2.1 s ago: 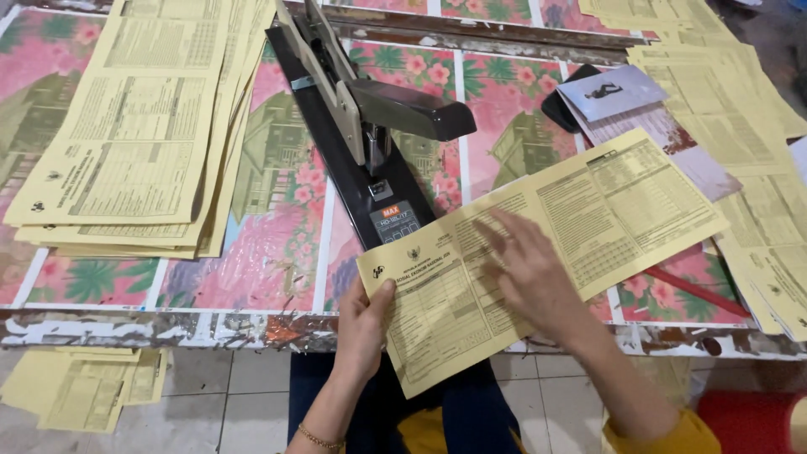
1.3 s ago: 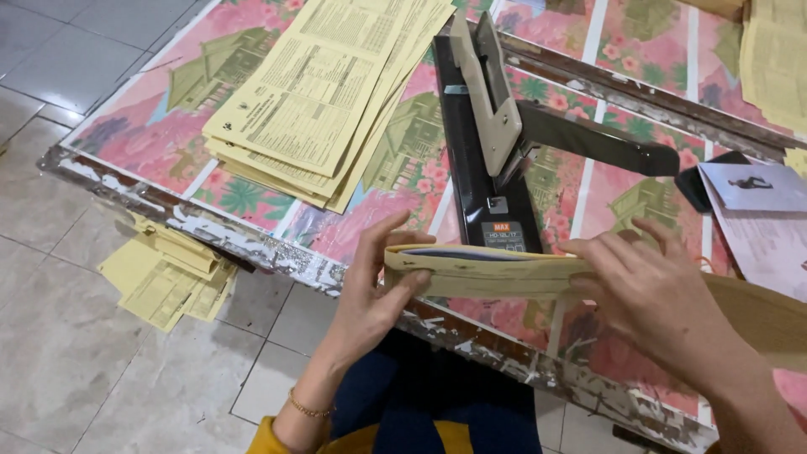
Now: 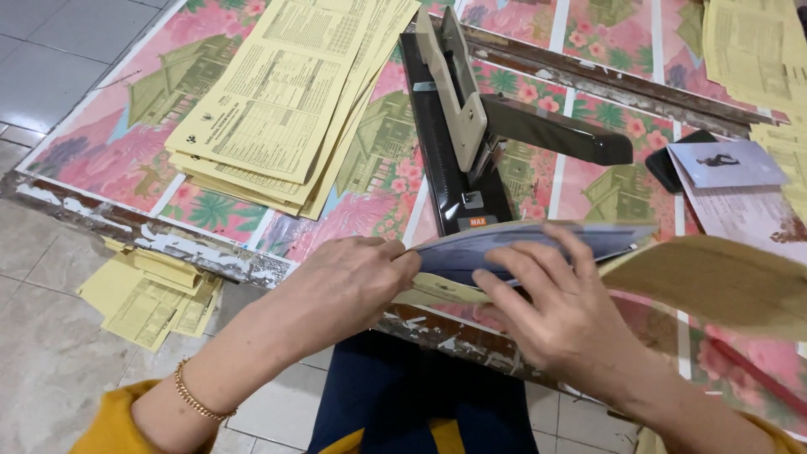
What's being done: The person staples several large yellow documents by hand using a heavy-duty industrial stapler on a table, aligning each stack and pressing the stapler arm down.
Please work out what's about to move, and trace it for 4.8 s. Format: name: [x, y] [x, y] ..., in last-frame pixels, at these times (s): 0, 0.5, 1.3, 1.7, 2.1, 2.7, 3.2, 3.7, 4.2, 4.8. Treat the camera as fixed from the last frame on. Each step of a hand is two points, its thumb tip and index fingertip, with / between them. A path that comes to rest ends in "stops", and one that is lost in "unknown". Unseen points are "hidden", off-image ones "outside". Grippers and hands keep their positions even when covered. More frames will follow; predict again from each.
yellow form booklet with white inner pages: [567, 265] [542, 279] [659, 209] [578, 234] [565, 213] [591, 242] [621, 252] [621, 243] [625, 237] [617, 240]
left hand: [377, 277]/[392, 283] [376, 281]/[359, 273] [555, 312]/[593, 285] [522, 325]/[539, 316] [539, 312]/[547, 300] [668, 351]/[641, 344] [558, 325]/[557, 291] [551, 335]/[551, 300] [539, 317]/[540, 284] [543, 317]/[539, 285]
right hand: [480, 300]/[482, 279] [557, 294]/[548, 308] unknown

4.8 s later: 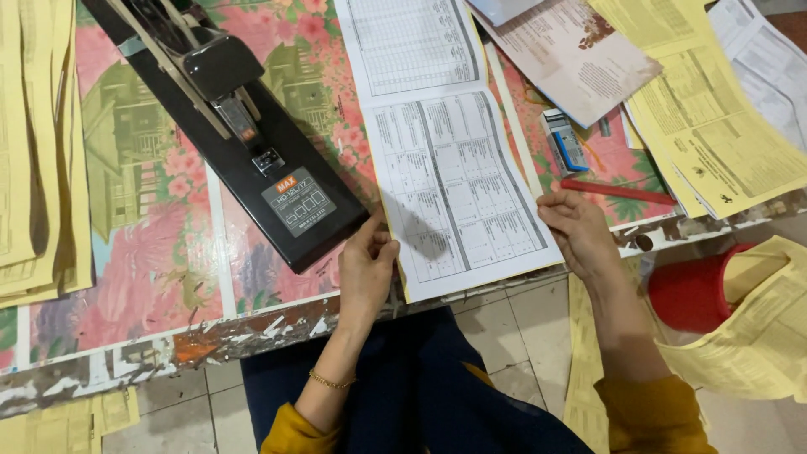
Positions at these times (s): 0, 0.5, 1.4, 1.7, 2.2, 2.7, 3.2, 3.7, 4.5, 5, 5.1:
yellow form booklet with white inner pages: [435, 126] [437, 124] [431, 132] [430, 129] [433, 135] [433, 124] [431, 112] [419, 116] [424, 117] stops
left hand: [398, 245]/[383, 213] [397, 247]/[384, 213] [402, 245]/[390, 212] [401, 246]/[389, 212] [397, 250]/[386, 210] [374, 106]/[353, 84] [370, 61]/[353, 38] [342, 79]/[349, 57] [339, 70]/[338, 64] [337, 68]/[333, 53] [352, 87]/[344, 48]
right hand: [543, 207]/[542, 198] [542, 209]/[540, 196] [523, 217]/[526, 220] [523, 218]/[525, 222] [532, 224]/[541, 203] [526, 230]/[533, 203] [528, 227]/[525, 204] [524, 224]/[519, 198] stops

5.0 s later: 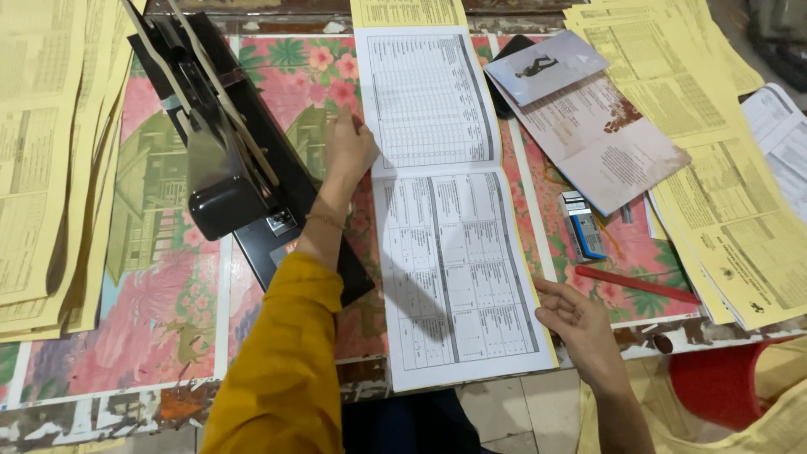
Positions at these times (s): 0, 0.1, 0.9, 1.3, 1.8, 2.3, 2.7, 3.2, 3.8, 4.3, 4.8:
yellow form booklet with white inner pages: [441, 189] [443, 187] [447, 208] [447, 216] [444, 220] [456, 207] [453, 202] [449, 203] [445, 278] [351, 321] [338, 299]
left hand: [362, 133]/[361, 121] [374, 156]/[370, 121] [425, 400]/[423, 347] [428, 397]/[422, 337] [394, 384]/[404, 335] [421, 380]/[426, 347] [415, 325]/[400, 304] [433, 334]/[423, 302] [404, 370]/[412, 355] [202, 244]/[202, 237] [194, 167]/[190, 166]
right hand: [537, 314]/[533, 282] [535, 313]/[533, 282] [543, 321]/[532, 290] [543, 310]/[521, 296] [543, 309]/[520, 300] [545, 319]/[538, 329] [542, 282]/[542, 281] [533, 282]/[540, 263] [582, 305]/[593, 258] [339, 227]/[334, 204] [314, 205]/[306, 188]

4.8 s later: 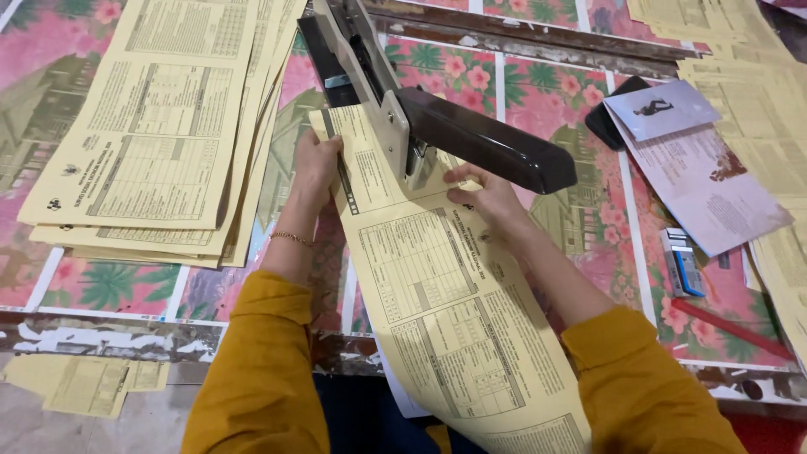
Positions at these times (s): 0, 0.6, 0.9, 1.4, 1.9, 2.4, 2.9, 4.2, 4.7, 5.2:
yellow form booklet with white inner pages: [448, 284] [451, 271] [461, 277] [472, 288] [470, 293] [469, 290] [462, 294] [444, 298] stops
black heavy-duty stapler: [393, 116] [393, 116] [393, 116] [380, 126] [379, 128] [376, 127] [381, 120] [381, 132] stops
left hand: [344, 141]/[333, 140] [376, 200]/[333, 172] [378, 203]/[359, 180] [375, 203]/[360, 181] [378, 203]/[362, 179] [378, 201]/[363, 178] [390, 210]/[368, 183] [346, 222]/[328, 192] [340, 225]/[296, 191] [343, 226]/[291, 191]
right hand: [449, 194]/[444, 177] [452, 186]/[450, 169] [457, 182]/[456, 172] [425, 222]/[432, 112] [426, 220]/[428, 118] [425, 217]/[427, 118] [422, 223]/[426, 157] [440, 196]/[427, 130] [436, 198]/[427, 129] [430, 214]/[418, 134]

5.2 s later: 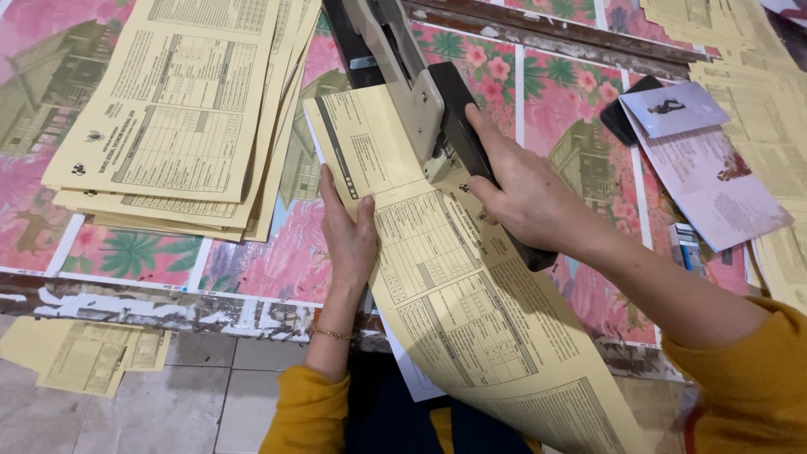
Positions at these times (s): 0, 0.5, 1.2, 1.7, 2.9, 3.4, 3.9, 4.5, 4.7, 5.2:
left hand: [373, 202]/[323, 165] [419, 212]/[424, 188] [376, 200]/[356, 166] [372, 199]/[345, 159] [365, 203]/[328, 162] [371, 209]/[323, 169] [366, 211]/[326, 175] [368, 205]/[325, 171] [364, 211]/[327, 173] [396, 221]/[392, 193]
right hand: [473, 187]/[462, 109] [472, 186]/[464, 109] [476, 184]/[468, 103] [474, 183]/[468, 107] [474, 185]/[467, 107] [472, 183]/[467, 106] [483, 159]/[467, 102] [468, 176]/[469, 102] stops

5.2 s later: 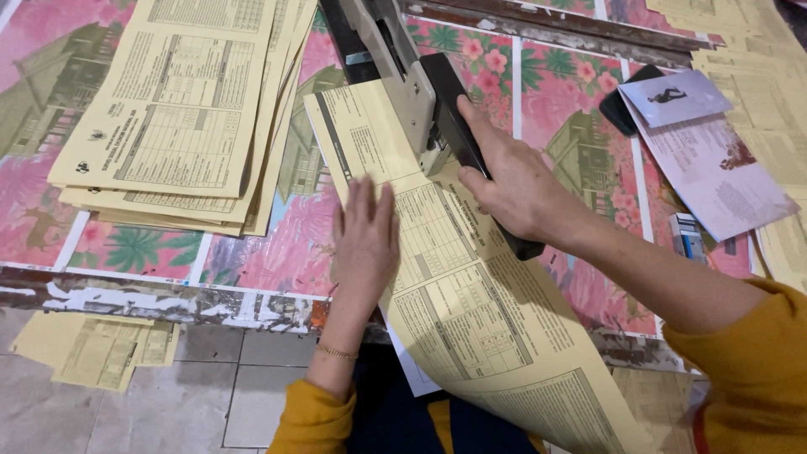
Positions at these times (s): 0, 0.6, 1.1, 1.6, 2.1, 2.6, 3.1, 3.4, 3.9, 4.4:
yellow form booklet with white inner pages: [462, 267] [462, 269] [463, 269] [463, 278] [462, 304] [402, 347] [421, 413] [448, 453] [476, 418] [475, 405]
black heavy-duty stapler: [411, 98] [412, 99] [411, 101] [415, 100] [416, 127] stops
left hand: [392, 215]/[388, 187] [426, 206]/[426, 187] [425, 203]/[425, 185] [423, 212]/[425, 193] [392, 252]/[379, 221] [314, 364]/[274, 307] [383, 363]/[373, 350] [415, 380]/[415, 366] [384, 372]/[385, 371] [281, 311]/[318, 320]
right hand: [461, 172]/[456, 97] [463, 172]/[459, 99] [468, 169]/[460, 101] [467, 164]/[456, 99] [469, 201]/[493, 207] [445, 310]/[432, 277] [428, 327]/[416, 305] [441, 357]/[433, 350] [496, 301]/[473, 322] [472, 295]/[467, 293]

